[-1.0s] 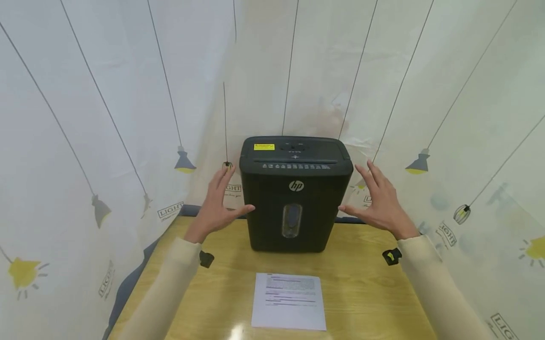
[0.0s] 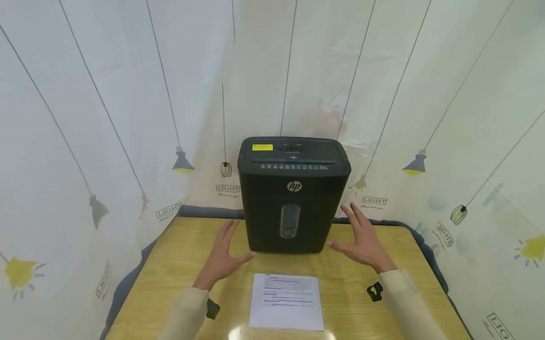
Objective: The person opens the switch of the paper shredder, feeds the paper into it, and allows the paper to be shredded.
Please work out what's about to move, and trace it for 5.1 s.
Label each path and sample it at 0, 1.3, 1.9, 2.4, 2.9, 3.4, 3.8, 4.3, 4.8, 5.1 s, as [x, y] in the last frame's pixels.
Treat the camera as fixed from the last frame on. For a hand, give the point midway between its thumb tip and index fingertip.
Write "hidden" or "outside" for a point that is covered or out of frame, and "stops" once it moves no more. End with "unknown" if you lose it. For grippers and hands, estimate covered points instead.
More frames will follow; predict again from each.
left hand: [249, 233] [271, 281] [273, 289] [273, 289] [274, 289] [267, 279] [263, 279] [261, 277] [262, 273] [263, 270]
right hand: [333, 222] [301, 283] [301, 285] [303, 284] [307, 280] [314, 288] [308, 284] [310, 280] [312, 276] [313, 273]

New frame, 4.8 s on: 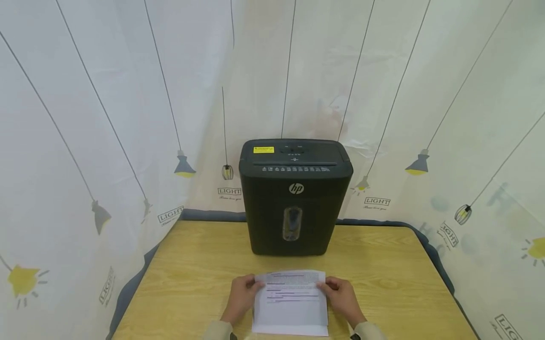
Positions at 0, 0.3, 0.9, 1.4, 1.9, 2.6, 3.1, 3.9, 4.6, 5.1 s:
printed paper sheet with purple lines: [290, 297] [291, 293] [290, 279] [293, 266] [294, 255] [294, 244] [295, 236] [297, 217] [298, 194] [299, 177]
left hand: [265, 276] [266, 273] [265, 259] [265, 249] [265, 240] [266, 229] [266, 221] [267, 201] [267, 180] [267, 163]
right hand: [316, 279] [317, 276] [317, 262] [320, 251] [322, 240] [322, 231] [324, 223] [327, 206] [330, 185] [333, 169]

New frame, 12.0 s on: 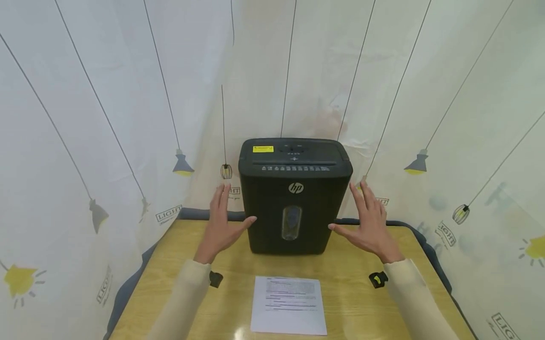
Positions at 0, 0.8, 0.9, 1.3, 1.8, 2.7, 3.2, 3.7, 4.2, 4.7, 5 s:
left hand: [244, 199] [252, 238] [254, 243] [264, 263] [271, 287] [278, 309] [278, 309] [275, 297] [277, 302] [271, 291] [265, 281]
right hand: [338, 204] [326, 235] [324, 239] [317, 259] [306, 281] [300, 299] [301, 302] [305, 292] [306, 287] [309, 282] [311, 283]

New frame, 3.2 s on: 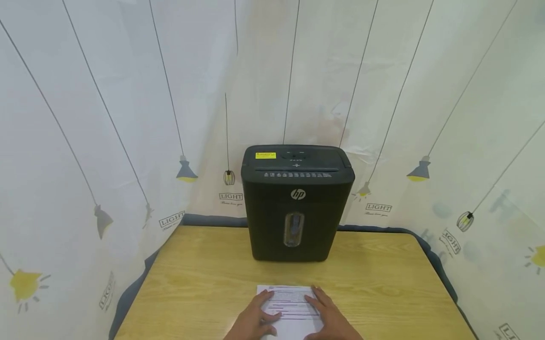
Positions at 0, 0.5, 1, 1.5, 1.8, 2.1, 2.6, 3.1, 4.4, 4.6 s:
printed paper sheet with purple lines: [290, 314] [290, 314] [291, 314] [294, 311] [293, 311] [293, 310] [294, 303] [295, 292] [296, 257] [296, 252]
left hand: [280, 316] [277, 304] [279, 310] [273, 297] [268, 288] [266, 290] [267, 282] [268, 273] [268, 241] [267, 235]
right hand: [303, 309] [307, 299] [308, 294] [311, 289] [314, 290] [314, 287] [316, 281] [318, 272] [321, 242] [322, 237]

